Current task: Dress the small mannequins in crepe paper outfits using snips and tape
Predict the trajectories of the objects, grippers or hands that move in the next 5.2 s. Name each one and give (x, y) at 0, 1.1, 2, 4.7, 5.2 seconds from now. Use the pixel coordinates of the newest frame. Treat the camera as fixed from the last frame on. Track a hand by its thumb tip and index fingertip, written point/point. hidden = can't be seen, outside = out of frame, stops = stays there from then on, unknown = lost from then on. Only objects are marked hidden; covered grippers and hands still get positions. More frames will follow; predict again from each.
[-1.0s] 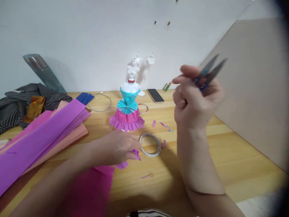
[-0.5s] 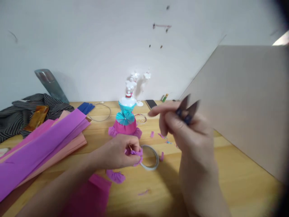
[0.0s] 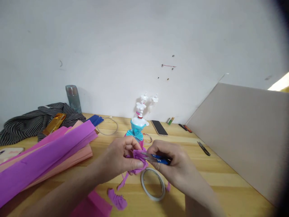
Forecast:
blue thread snips: (156, 159) (158, 141) (145, 153) (131, 159) (130, 165)
large purple crepe scrap: (139, 162) (139, 150) (129, 147) (128, 166) (130, 159)
left hand: (145, 165)/(138, 154) (136, 159)/(135, 150) (140, 156)/(142, 146) unknown
right hand: (149, 157)/(152, 165) (150, 143)/(152, 147) (136, 154)/(141, 160) (137, 157)/(125, 155) (133, 159)/(122, 156)

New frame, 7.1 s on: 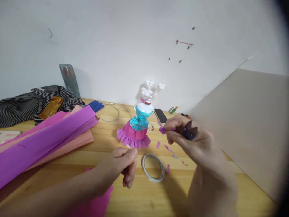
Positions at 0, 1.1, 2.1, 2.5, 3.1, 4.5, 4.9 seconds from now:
blue thread snips: (189, 131) (187, 126) (170, 124) (173, 135) (169, 129) (176, 118) (169, 108)
pink crepe paper piece: (97, 202) (97, 202) (84, 212) (120, 160) (144, 145) (117, 126) (101, 134)
large purple crepe scrap: (163, 130) (134, 151) stops
left hand: (140, 147)/(129, 175) (143, 182)/(135, 185) (90, 174)/(92, 182) (112, 161)/(115, 159) (141, 128)/(138, 123) (111, 110)/(107, 111) (115, 106)/(112, 114)
right hand: (168, 131)/(169, 134) (175, 123)/(170, 127) (161, 123)/(155, 125) (157, 134)/(151, 140) (153, 129)/(153, 134) (162, 117)/(158, 115) (158, 106)/(154, 106)

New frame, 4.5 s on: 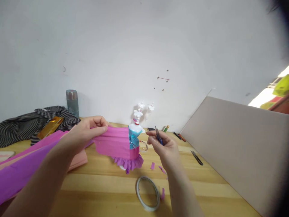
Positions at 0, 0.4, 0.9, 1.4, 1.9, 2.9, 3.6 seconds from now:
blue thread snips: (159, 137) (155, 128) (150, 130) (151, 129) (151, 130) (150, 131) (155, 136)
pink crepe paper piece: (113, 142) (100, 149) (117, 142) (114, 144) (121, 145) (111, 124) (117, 157)
left hand: (109, 130)/(106, 131) (112, 126)/(109, 133) (126, 126)/(135, 126) (128, 129)/(130, 130) (128, 131)/(127, 134) (129, 133)/(130, 133) (133, 138)/(137, 131)
right hand: (148, 136)/(147, 134) (146, 127)/(144, 127) (142, 128)/(140, 125) (143, 129)/(140, 125) (142, 129)/(140, 126) (142, 129)/(140, 125) (150, 135)/(149, 126)

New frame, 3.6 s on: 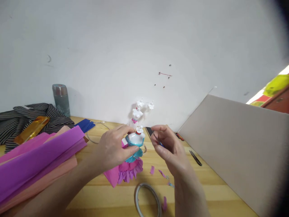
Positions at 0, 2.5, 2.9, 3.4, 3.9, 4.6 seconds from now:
blue thread snips: (161, 144) (165, 158) (165, 154) (173, 156) (182, 158) (176, 155)
mannequin in teal and pink paper dress: (134, 152) (142, 154) (142, 153) (142, 153) (141, 153) (136, 164)
pink crepe paper piece: (112, 175) (123, 197) (123, 198) (124, 199) (122, 196) (108, 177)
left hand: (133, 145)/(138, 136) (139, 156)/(147, 135) (139, 157)/(147, 145) (142, 155)/(147, 146) (138, 154)/(146, 144) (131, 153)/(141, 132)
right hand: (154, 143)/(152, 131) (168, 152)/(166, 158) (171, 146)/(167, 150) unknown

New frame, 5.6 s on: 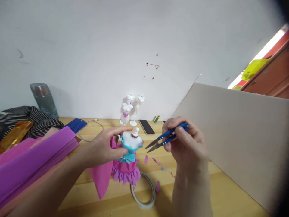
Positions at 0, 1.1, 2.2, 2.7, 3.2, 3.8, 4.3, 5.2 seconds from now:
blue thread snips: (167, 136) (160, 134) (148, 143) (148, 144) (150, 142) (146, 153) (144, 150) (143, 149)
mannequin in teal and pink paper dress: (129, 156) (123, 155) (121, 158) (121, 158) (121, 158) (119, 156) stops
pink crepe paper piece: (102, 176) (95, 174) (92, 178) (94, 177) (93, 175) (76, 176) (79, 174) (86, 168)
left hand: (124, 150)/(133, 130) (124, 145)/(125, 127) (123, 137)/(125, 142) (122, 136)/(129, 136) (121, 136)/(124, 125) (113, 140)/(117, 145) (113, 137)/(115, 143) (112, 132)/(113, 139)
right hand: (175, 128)/(171, 129) (155, 129)/(155, 132) (131, 144)/(132, 139) (132, 145)/(131, 139) (135, 139)/(134, 138) (133, 147)/(129, 153) (134, 145)/(128, 148) (135, 143)/(130, 151)

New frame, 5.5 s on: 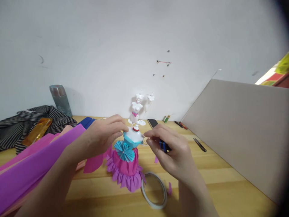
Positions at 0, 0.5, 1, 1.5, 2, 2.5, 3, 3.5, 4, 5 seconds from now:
blue thread snips: (163, 145) (160, 145) (158, 136) (159, 134) (159, 138) (141, 153) (144, 155) (143, 164) (143, 170) (142, 150)
mannequin in teal and pink paper dress: (128, 153) (127, 152) (130, 153) (131, 154) (124, 156) (121, 162) (122, 162) (121, 162) stops
pink crepe paper piece: (95, 162) (98, 162) (97, 160) (94, 160) (97, 161) (91, 156) stops
left hand: (121, 131)/(126, 135) (120, 129)/(128, 132) (121, 133)/(131, 130) (122, 133)/(129, 134) (122, 131)/(123, 133) (118, 135)/(118, 138) (118, 136)/(123, 136) (118, 136)/(120, 137) stops
right hand: (149, 139)/(145, 142) (145, 140)/(142, 140) (144, 131)/(143, 133) (143, 131)/(142, 132) (142, 136)/(141, 137) (132, 148)/(125, 144) (135, 146)/(130, 148) (137, 151)/(129, 156) (138, 152)/(129, 160) (128, 146)/(133, 154)

